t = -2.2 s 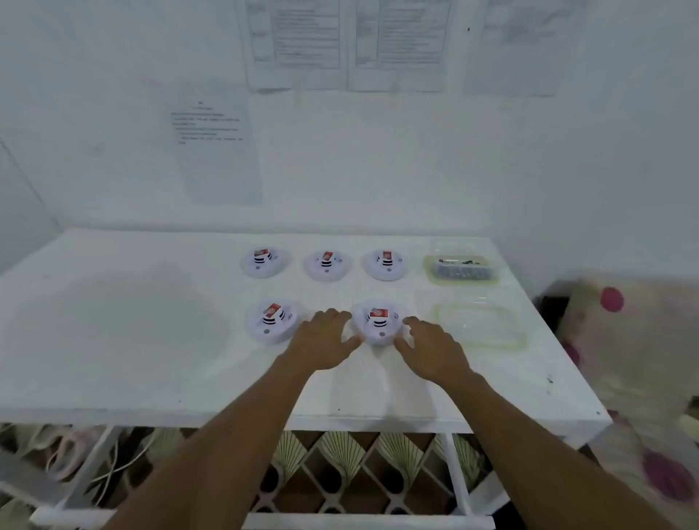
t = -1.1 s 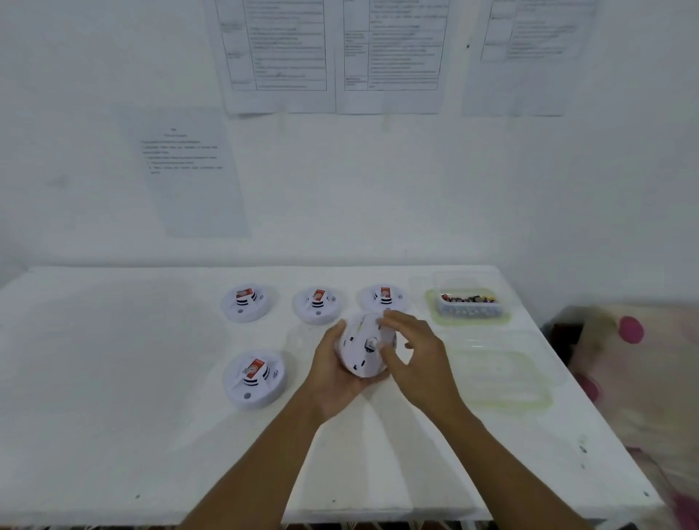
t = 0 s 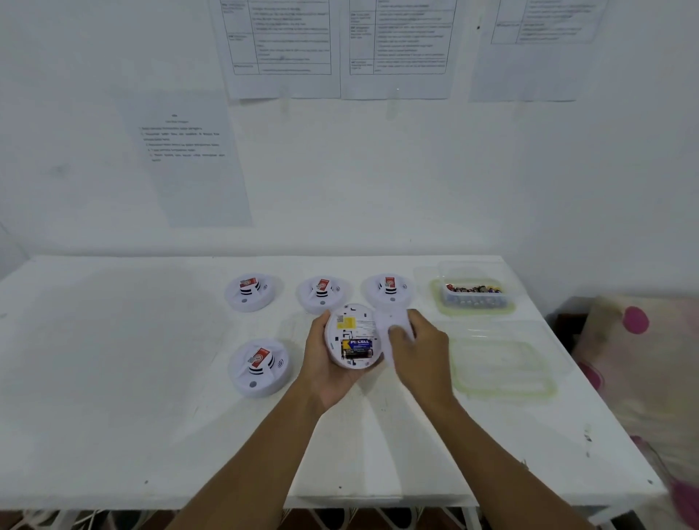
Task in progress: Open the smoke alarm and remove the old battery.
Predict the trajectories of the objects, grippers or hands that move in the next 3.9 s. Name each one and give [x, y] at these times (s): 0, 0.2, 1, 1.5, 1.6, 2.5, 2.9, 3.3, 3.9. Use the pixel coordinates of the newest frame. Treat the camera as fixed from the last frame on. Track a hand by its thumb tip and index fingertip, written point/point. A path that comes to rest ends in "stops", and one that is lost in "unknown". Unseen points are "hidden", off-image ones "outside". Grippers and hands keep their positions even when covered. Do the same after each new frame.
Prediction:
round white smoke alarm: [353, 335] [339, 337] [333, 340] [347, 326] [348, 326] [353, 325] [380, 326] [400, 335] [400, 322]
white plastic cover plate: [394, 331] [405, 350] [395, 360] hidden hidden hidden [405, 365] stops
blue and yellow battery: [357, 344] [341, 345] [336, 347] [356, 335] [353, 336] [363, 334] [476, 326] [468, 359] hidden
black battery: [357, 353] [341, 353] [337, 357] hidden hidden hidden [380, 343] [397, 351] [401, 340]
left hand: [335, 312]/[365, 313] [319, 315]/[348, 315] [313, 318]/[343, 317] [334, 308]/[364, 309] [335, 308]/[365, 308] [341, 306]/[371, 307] [357, 302]/[388, 304] [379, 309]/[406, 312] [376, 302]/[409, 297]
right hand: [398, 333]/[406, 344] [408, 349]/[405, 325] [386, 362]/[384, 333] [345, 341]/[354, 332] [355, 336]/[359, 332] [355, 337]/[353, 327] [478, 314]/[477, 312] [479, 350]/[479, 346] [431, 339]/[422, 338]

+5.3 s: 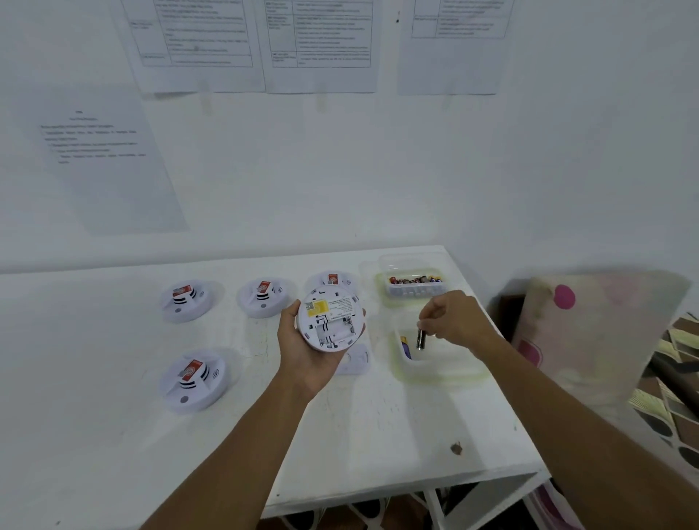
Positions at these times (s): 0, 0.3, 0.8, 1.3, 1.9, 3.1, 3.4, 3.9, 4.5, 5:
round white smoke alarm: [331, 319] [332, 321] [328, 318] [349, 279] [351, 271] [342, 262] [342, 263] [347, 263] [345, 266] [341, 269]
black and red Eveready battery: hidden hidden hidden hidden [404, 252] [348, 275] [346, 277] [352, 276] [349, 281] [346, 285]
black and red Eveready battery: hidden hidden hidden hidden hidden hidden [420, 283] [404, 253] [350, 270] [346, 274]
left hand: [306, 299]/[337, 292] [308, 299]/[340, 297] [307, 293]/[342, 293] [331, 259]/[355, 264] [332, 254]/[356, 255] [324, 245]/[346, 242] [323, 248]/[347, 246] [329, 246]/[352, 244] [327, 252]/[357, 254] [325, 255]/[351, 253]
right hand: [422, 326]/[423, 325] [419, 336]/[415, 336] [416, 297]/[412, 296] [428, 266]/[422, 264] [408, 246]/[405, 242] [425, 267]/[416, 265] [422, 284]/[417, 274] [406, 246]/[404, 240] [345, 274]/[345, 268] [339, 274]/[357, 261]

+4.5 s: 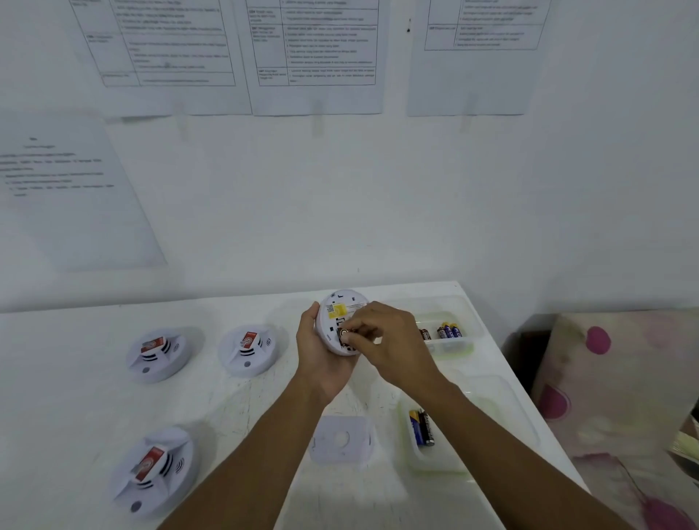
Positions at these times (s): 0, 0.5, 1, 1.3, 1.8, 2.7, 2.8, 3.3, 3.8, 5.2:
round white smoke alarm: [343, 321] [339, 327] [284, 373] [253, 391] [258, 432] [274, 432] [275, 433] [272, 429] [269, 427] [288, 383]
white plastic cover plate: [341, 439] [341, 439] [341, 439] [333, 441] [327, 447] [336, 449] [337, 449] [343, 450] stops
black and red Eveready battery: [348, 339] [345, 347] [290, 392] [259, 411] [261, 455] [278, 455] [278, 456] [277, 455] [279, 448] [294, 402]
black and red Eveready battery: [348, 332] [344, 337] [286, 382] [254, 402] [257, 444] [274, 446] [273, 449] [274, 446] [269, 450] [344, 343]
left hand: [322, 305]/[358, 305] [319, 310]/[351, 306] [258, 349]/[288, 342] [227, 368]/[262, 350] [226, 402]/[269, 396] [244, 406]/[286, 400] [245, 407]/[289, 402] [244, 402]/[286, 392] [243, 403]/[284, 394] [261, 357]/[297, 352]
right hand: [343, 338]/[342, 329] [335, 337]/[357, 320] [331, 405]/[331, 398] [328, 465]/[325, 419] [321, 447]/[314, 430] [296, 443]/[306, 418] [286, 447]/[302, 408] [254, 456]/[288, 402] [250, 457]/[280, 416] [347, 345]/[341, 336]

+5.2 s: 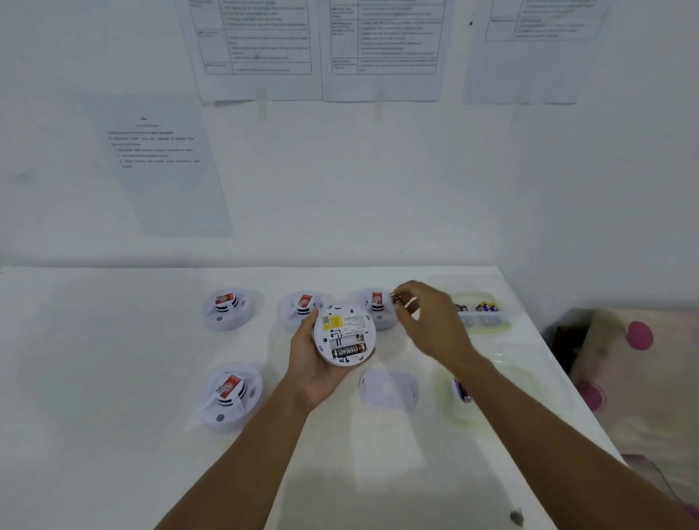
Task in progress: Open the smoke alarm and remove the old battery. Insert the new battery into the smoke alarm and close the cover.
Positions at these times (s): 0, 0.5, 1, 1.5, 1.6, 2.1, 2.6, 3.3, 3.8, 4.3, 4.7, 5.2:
round white smoke alarm: [344, 334] [371, 326] [357, 329] [351, 329] [350, 328] [354, 328] [362, 332] [354, 351] [344, 378] stops
black and red Eveready battery: [348, 351] [377, 342] [364, 344] [357, 345] [358, 342] [364, 335] [466, 300] hidden hidden hidden hidden hidden
black and red Eveready battery: [398, 299] [464, 303] [467, 306] [467, 306] [467, 306] [467, 306] hidden hidden hidden hidden hidden hidden
left hand: [323, 309]/[352, 309] [352, 302]/[382, 301] [336, 307]/[366, 304] [329, 310]/[355, 306] [328, 310]/[352, 307] [331, 308]/[362, 306] [347, 310]/[374, 312] [339, 329]/[349, 328] [324, 365]/[322, 351] [345, 404]/[322, 353] [351, 409]/[323, 354] [351, 407]/[317, 349]
right hand: [398, 304]/[394, 296] [464, 296]/[458, 295] [386, 331]/[382, 332] [381, 339]/[372, 335] [380, 338]/[369, 336] [368, 332]/[373, 327] [461, 294]/[463, 291] [387, 331]/[387, 331] [367, 370]/[366, 368] [379, 397]/[373, 377] [383, 401]/[381, 374] [386, 395]/[384, 368]

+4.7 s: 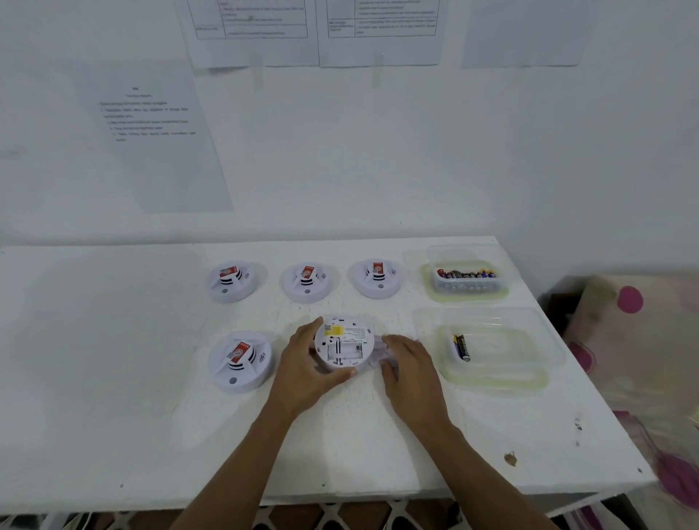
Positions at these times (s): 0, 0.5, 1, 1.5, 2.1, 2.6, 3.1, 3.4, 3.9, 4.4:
white plastic cover plate: [382, 351] [384, 349] [405, 351] stops
round white smoke alarm: [241, 361] [241, 361] [241, 357] [196, 358] [201, 347] [183, 341] [191, 340] [193, 338] [194, 332] [201, 340]
white plastic cover plate: hidden hidden hidden [221, 353] [223, 342] [273, 345] [275, 357] [271, 349] stops
blue and yellow battery: hidden hidden hidden hidden hidden [182, 358] [191, 355] [190, 354] [198, 352] [195, 362]
left hand: [357, 370]/[328, 321] [356, 368]/[322, 316] [263, 366]/[255, 331] [172, 330]/[217, 331] [181, 324]/[221, 329] [156, 322]/[194, 320] [158, 323]/[203, 320] [166, 318]/[201, 312] [172, 314]/[204, 313] [180, 320]/[211, 318]
right hand: [385, 363]/[383, 338] [388, 356]/[386, 332] [318, 359]/[303, 346] [184, 382]/[192, 356] [174, 369]/[205, 325] [273, 338]/[261, 326] [248, 366]/[247, 348] [218, 338]/[219, 321] [172, 352]/[185, 343] [184, 349]/[183, 344]

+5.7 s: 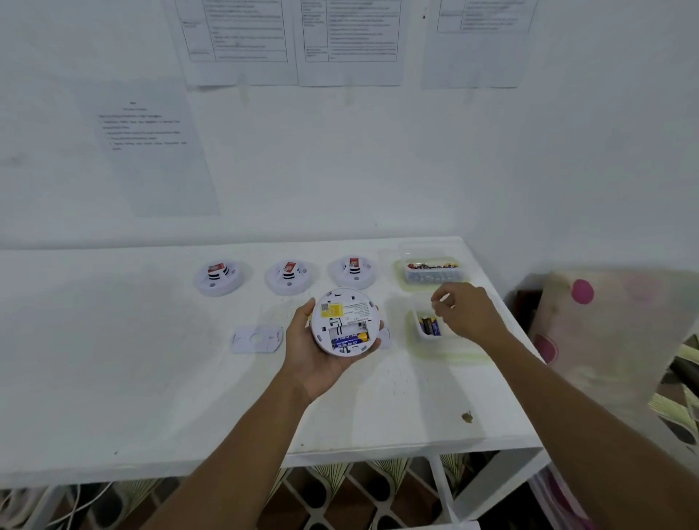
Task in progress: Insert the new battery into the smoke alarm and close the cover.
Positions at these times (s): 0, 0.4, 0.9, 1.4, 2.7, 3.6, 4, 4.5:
round white smoke alarm: [345, 322] [321, 315] [305, 313] [344, 313] [304, 316] [195, 337] stops
white plastic cover plate: [257, 339] [257, 339] [257, 339] [257, 339] [257, 339] [258, 340] [252, 337] [240, 338]
blue and yellow battery: [349, 340] [329, 331] [310, 330] [406, 299] [443, 325] stops
left hand: [323, 301]/[360, 302] [291, 292]/[329, 293] [270, 293]/[308, 292] [315, 284]/[356, 289] [286, 294]/[301, 302] [173, 328]/[178, 329] [172, 311]/[177, 317] [235, 292]/[227, 264]
right hand: [435, 304]/[433, 307] [343, 333]/[340, 328] [319, 325]/[328, 326] [411, 293]/[417, 285] [328, 308]/[334, 308] [235, 362]/[231, 345] [239, 352]/[232, 339] [250, 304]/[236, 299]

